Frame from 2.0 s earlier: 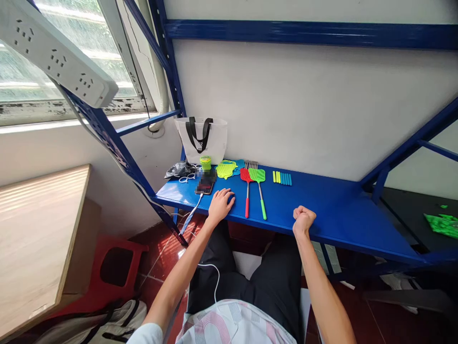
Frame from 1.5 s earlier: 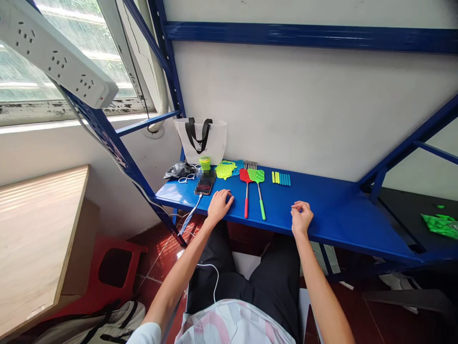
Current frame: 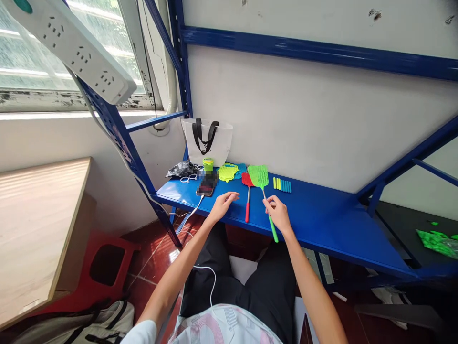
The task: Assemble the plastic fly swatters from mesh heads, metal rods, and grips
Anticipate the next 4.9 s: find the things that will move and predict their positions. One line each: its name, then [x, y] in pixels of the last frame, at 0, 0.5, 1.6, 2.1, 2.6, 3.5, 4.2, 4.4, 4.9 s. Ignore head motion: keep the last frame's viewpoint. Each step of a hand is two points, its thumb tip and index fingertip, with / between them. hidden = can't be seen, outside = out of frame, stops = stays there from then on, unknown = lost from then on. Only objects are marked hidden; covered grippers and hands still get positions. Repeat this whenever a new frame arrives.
green fly swatter: [266, 199] [256, 211] [236, 195] [237, 195] [253, 210] [252, 206] [235, 195] [236, 196] [226, 199]
left hand: [237, 195]/[242, 197] [257, 205]/[260, 212] [215, 178]/[220, 185] [237, 189]/[240, 196] [264, 213]/[266, 221] [254, 197]/[258, 208] [203, 174]/[210, 182] [200, 173]/[207, 182] [193, 177]/[202, 187]
right hand: [264, 199]/[266, 206] [257, 216]/[257, 224] [290, 225]/[291, 234] [270, 219]/[269, 230] [262, 217]/[259, 226] [260, 216]/[259, 226] [297, 226]/[297, 236] [301, 229]/[300, 233] [283, 224]/[281, 227]

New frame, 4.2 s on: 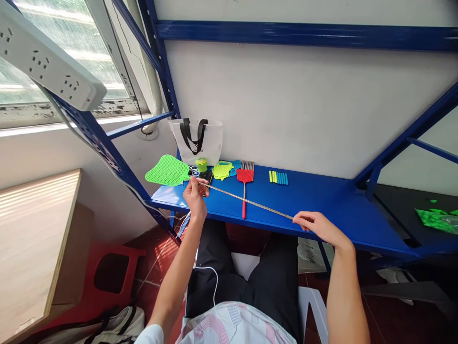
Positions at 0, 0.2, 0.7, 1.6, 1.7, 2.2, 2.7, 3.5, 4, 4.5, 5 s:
green fly swatter: [228, 193] [229, 194] [218, 198] [247, 203] [245, 202] [230, 193] [250, 202] [227, 192] [230, 194] [232, 193] [251, 206]
left hand: [192, 175]/[201, 183] [189, 174]/[198, 182] [182, 179]/[194, 188] [252, 199]/[260, 205] [248, 196]/[256, 202] [233, 186]/[242, 190] [254, 203]/[262, 205] [214, 180]/[218, 186] [190, 175]/[198, 179] [205, 177]/[211, 185] [256, 202]/[262, 208]
right hand: [293, 219]/[295, 228] [297, 221]/[297, 225] [279, 218]/[277, 220] [258, 212]/[256, 214] [255, 213]/[252, 210] [257, 212]/[255, 215] [259, 210]/[257, 213] [268, 214]/[271, 224] [299, 220]/[299, 228] [289, 216]/[288, 223] [262, 211]/[261, 219]

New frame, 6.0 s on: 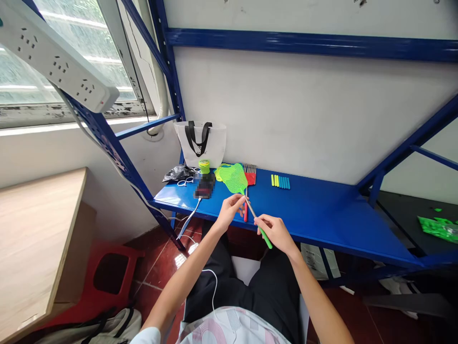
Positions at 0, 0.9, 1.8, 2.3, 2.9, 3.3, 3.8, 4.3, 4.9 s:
green fly swatter: [248, 201] [258, 201] [263, 195] stops
red fly swatter: [248, 194] [248, 194] [248, 194] [248, 194] [246, 194] [236, 194] [260, 200] [260, 205] [237, 201]
left hand: [247, 197]/[249, 200] [248, 209]/[251, 205] [236, 203]/[239, 200] [236, 203]/[239, 201] [249, 197]/[243, 199] [236, 198]/[233, 204] [260, 208]/[258, 217] [254, 202]/[259, 207] [233, 187]/[236, 192]
right hand: [255, 218]/[255, 227] [263, 211]/[267, 222] [274, 211]/[271, 209] [274, 210]/[270, 209] [274, 211]/[270, 209] [274, 211]/[269, 209] [261, 209]/[254, 210] [258, 214]/[256, 222] [250, 218]/[250, 229]

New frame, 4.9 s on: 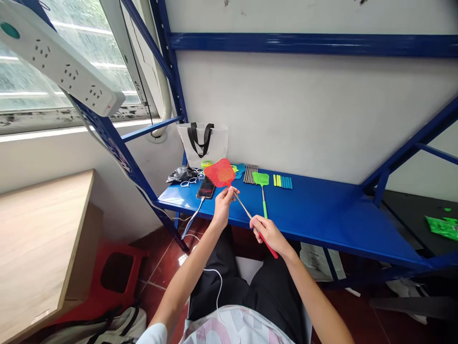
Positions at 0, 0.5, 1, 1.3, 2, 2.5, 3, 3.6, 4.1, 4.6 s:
red fly swatter: [239, 201] [229, 197] [224, 196] [229, 196] [251, 209] [250, 206] [253, 207] [254, 207] [232, 194] [234, 193]
left hand: [235, 187]/[237, 192] [212, 181]/[219, 190] [184, 176]/[194, 184] [190, 177]/[199, 185] [251, 203]/[257, 210] [252, 200]/[260, 204] [259, 206]/[267, 209] [258, 206]/[263, 208] [215, 182]/[219, 186] [199, 179]/[204, 182]
right hand: [252, 218]/[252, 229] [260, 217]/[260, 225] [295, 221]/[296, 231] [296, 222]/[292, 226] [266, 215]/[262, 217] [264, 214]/[260, 214] [260, 213]/[254, 215] [261, 212]/[259, 217] [280, 214]/[279, 222] [305, 217]/[304, 223]

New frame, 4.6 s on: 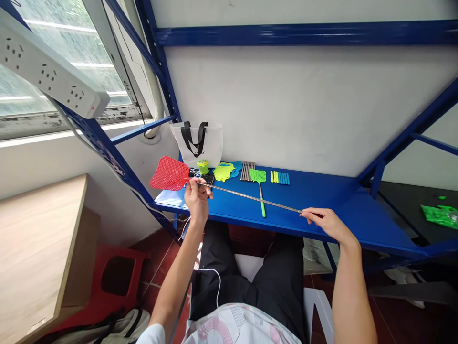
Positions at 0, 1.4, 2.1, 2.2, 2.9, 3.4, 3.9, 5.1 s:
red fly swatter: [230, 191] [245, 206] [248, 199] [247, 199] [249, 204] [242, 198] [245, 191] [242, 193]
left hand: [193, 179]/[199, 181] [256, 206]/[264, 212] [246, 195]/[254, 199] [246, 196]/[252, 200] [254, 204]/[259, 208] [241, 192]/[246, 196] [250, 201]/[252, 197] [244, 202]/[245, 203]
right hand: [302, 212]/[301, 218] [259, 211]/[254, 213] [258, 209]/[256, 216] [256, 210]/[255, 216] [256, 210]/[255, 219] [250, 218]/[253, 225] [248, 217]/[256, 230] [244, 211]/[246, 217]

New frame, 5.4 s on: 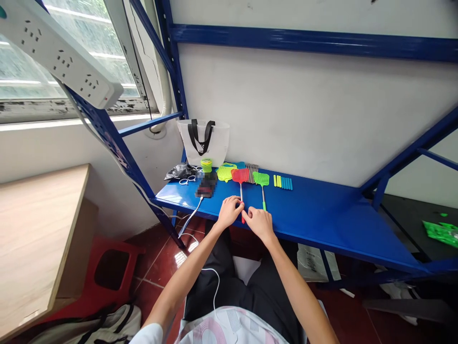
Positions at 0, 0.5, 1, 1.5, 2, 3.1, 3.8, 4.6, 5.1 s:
green fly swatter: [263, 194] [268, 194] [259, 197] [259, 197] [259, 197] [259, 197] [259, 197] [252, 192] [306, 193]
red fly swatter: [241, 193] [246, 190] [245, 194] [245, 194] [245, 194] [245, 194] [245, 194] [250, 195] [304, 196]
right hand: [245, 209]/[249, 217] [268, 201]/[269, 204] [259, 203]/[261, 210] [273, 211]/[271, 205] [273, 211]/[271, 206] [274, 211]/[271, 206] [272, 208]/[270, 201] [250, 195]/[247, 190] [303, 194]/[298, 191]

